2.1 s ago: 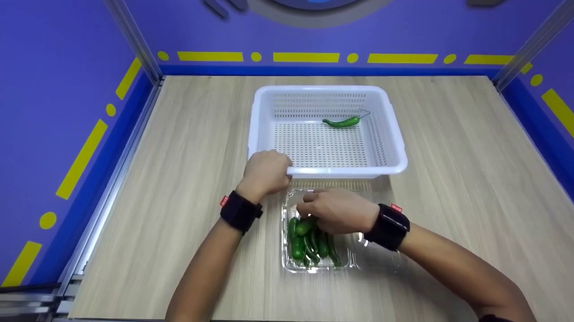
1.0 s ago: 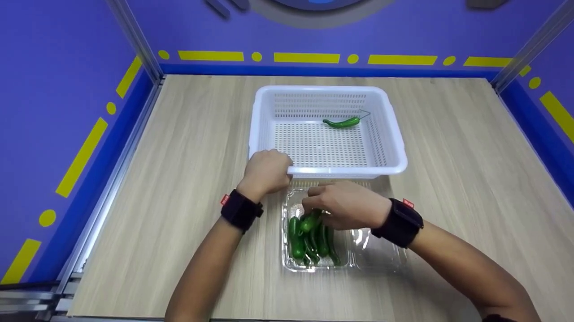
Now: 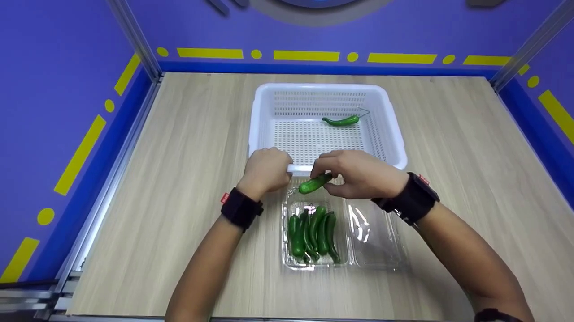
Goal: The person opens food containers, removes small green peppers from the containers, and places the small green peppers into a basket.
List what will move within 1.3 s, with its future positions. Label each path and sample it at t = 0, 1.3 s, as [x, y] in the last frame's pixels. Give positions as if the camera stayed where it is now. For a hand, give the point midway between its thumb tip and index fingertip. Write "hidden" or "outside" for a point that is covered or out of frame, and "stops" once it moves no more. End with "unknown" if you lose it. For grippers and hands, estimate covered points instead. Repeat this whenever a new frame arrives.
short green pepper: [315, 183] [324, 136]
right hand: [324, 189] [333, 145]

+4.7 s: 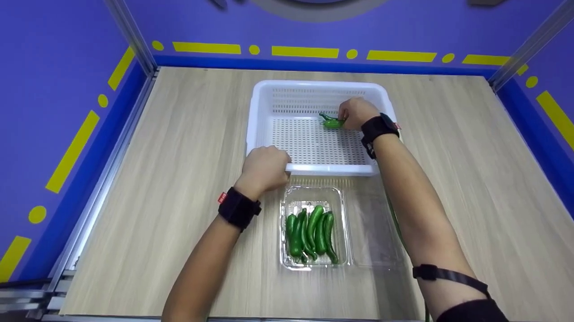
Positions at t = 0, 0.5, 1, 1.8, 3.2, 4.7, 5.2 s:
right hand: [349, 127] [349, 130] [349, 129] [345, 128] [326, 121] [304, 191] [305, 220]

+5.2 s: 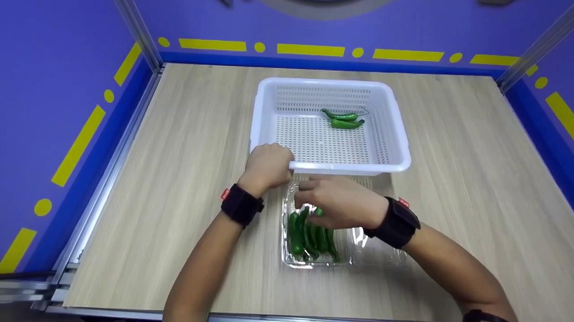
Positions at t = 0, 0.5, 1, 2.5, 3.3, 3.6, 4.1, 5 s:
long curved green pepper: [299, 234] [299, 234] [299, 234] [300, 233] [300, 230] [301, 226] [303, 219] [314, 191]
right hand: [307, 218] [309, 229] [307, 231] [311, 221] [313, 222] [314, 218] [315, 215] [325, 194]

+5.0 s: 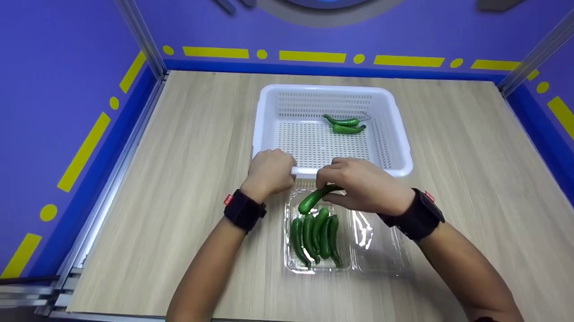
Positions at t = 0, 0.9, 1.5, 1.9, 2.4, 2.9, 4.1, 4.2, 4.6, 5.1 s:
long curved green pepper: [316, 197] [332, 163] [340, 138] [344, 124] [346, 119] [348, 117] [346, 130] stops
right hand: [327, 199] [340, 170] [347, 146] [352, 133] [355, 127] [356, 124] [356, 135] stops

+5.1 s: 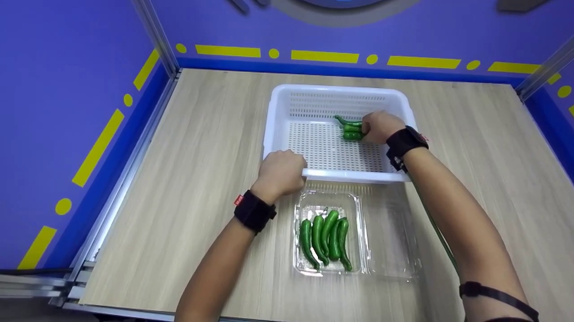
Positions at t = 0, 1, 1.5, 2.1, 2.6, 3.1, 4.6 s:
right hand: [369, 141] [369, 142] [370, 141] [368, 141] [368, 128] [370, 116] [344, 184]

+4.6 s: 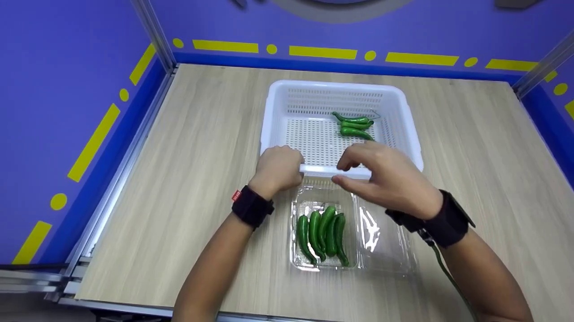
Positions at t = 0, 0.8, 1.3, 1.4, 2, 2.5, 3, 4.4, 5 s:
curved dark green pepper: [302, 237] [302, 237] [302, 237] [302, 237] [304, 241] [306, 241] [309, 242] [317, 241] [317, 236]
right hand: [340, 180] [322, 240] [316, 246] [316, 244] [314, 236] [312, 232] [314, 231] [314, 230] [317, 225]

